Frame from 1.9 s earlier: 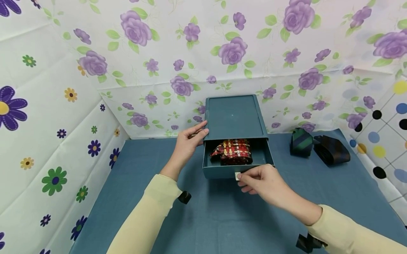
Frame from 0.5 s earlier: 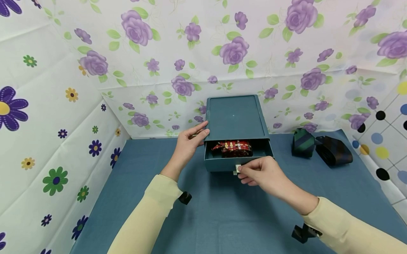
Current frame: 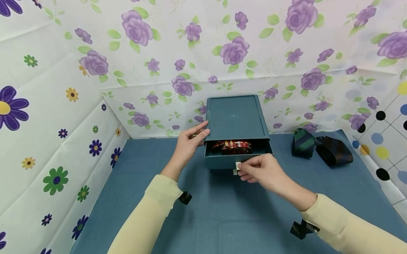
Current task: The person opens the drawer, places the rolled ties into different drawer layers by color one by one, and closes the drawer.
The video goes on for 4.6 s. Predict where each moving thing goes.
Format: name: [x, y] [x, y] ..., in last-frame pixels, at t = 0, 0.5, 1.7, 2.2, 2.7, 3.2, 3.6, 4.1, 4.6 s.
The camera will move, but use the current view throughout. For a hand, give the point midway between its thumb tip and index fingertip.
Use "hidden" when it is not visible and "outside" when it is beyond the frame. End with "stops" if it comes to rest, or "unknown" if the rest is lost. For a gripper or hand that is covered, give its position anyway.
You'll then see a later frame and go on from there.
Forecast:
teal plastic drawer with cream pull tab: [237, 161] [237, 158] [237, 150] [236, 149] [236, 148] stops
right hand: [234, 167] [234, 163] [234, 154] [234, 152] [234, 149] [234, 148] [235, 148] [236, 149] [240, 153]

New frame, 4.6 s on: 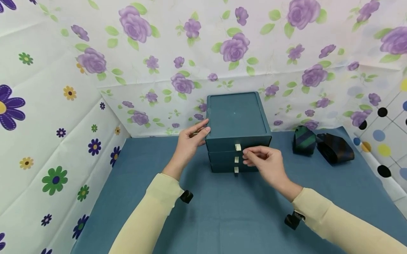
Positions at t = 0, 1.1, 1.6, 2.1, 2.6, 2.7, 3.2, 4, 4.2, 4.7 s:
teal plastic drawer with cream pull tab: [237, 157] [237, 157] [237, 157] [237, 157] [237, 159] [237, 159] [237, 160] [238, 163] [238, 164] [238, 168]
right hand: [241, 152] [233, 159] [233, 159] [233, 159] [233, 161] [233, 161] [233, 162] [234, 166] [234, 167] [235, 172]

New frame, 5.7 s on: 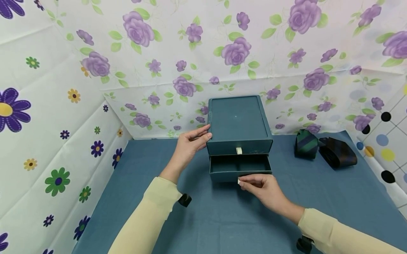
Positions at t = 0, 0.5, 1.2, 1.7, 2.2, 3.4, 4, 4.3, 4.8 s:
right hand: [237, 180] [237, 184] [236, 187] [237, 188] [239, 186] [299, 120] [310, 140] [306, 144] [302, 141]

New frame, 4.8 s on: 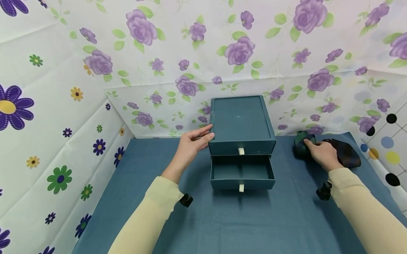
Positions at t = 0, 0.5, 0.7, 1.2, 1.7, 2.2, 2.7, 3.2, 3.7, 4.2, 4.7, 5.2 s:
rolled green and navy striped tie: [303, 145] [298, 145] [295, 145] [292, 144] [291, 144] [296, 139] [299, 128] [290, 121] [266, 139] [257, 155] [245, 169] [242, 169]
right hand: [305, 142] [297, 144] [297, 140] [290, 141] [289, 140] [294, 134] [299, 122] [291, 117] [264, 138] [251, 154] [240, 166] [237, 166]

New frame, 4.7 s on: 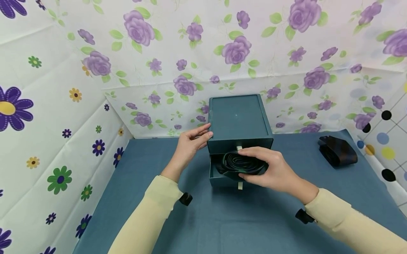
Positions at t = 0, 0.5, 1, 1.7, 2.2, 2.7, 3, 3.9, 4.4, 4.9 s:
right hand: [238, 164] [235, 164] [237, 163] [237, 161] [239, 160] [239, 158] [239, 158] [243, 160] [245, 158] [236, 169]

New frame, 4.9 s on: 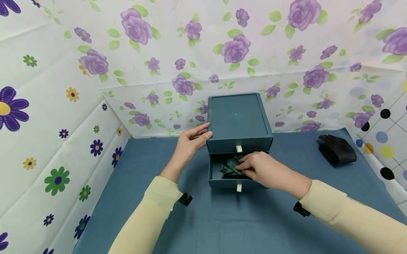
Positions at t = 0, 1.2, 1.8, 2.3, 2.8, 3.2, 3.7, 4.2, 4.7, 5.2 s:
right hand: [236, 169] [238, 167] [245, 173] [241, 189] [237, 187] [237, 187] [236, 186] [236, 185] [236, 184] [236, 181]

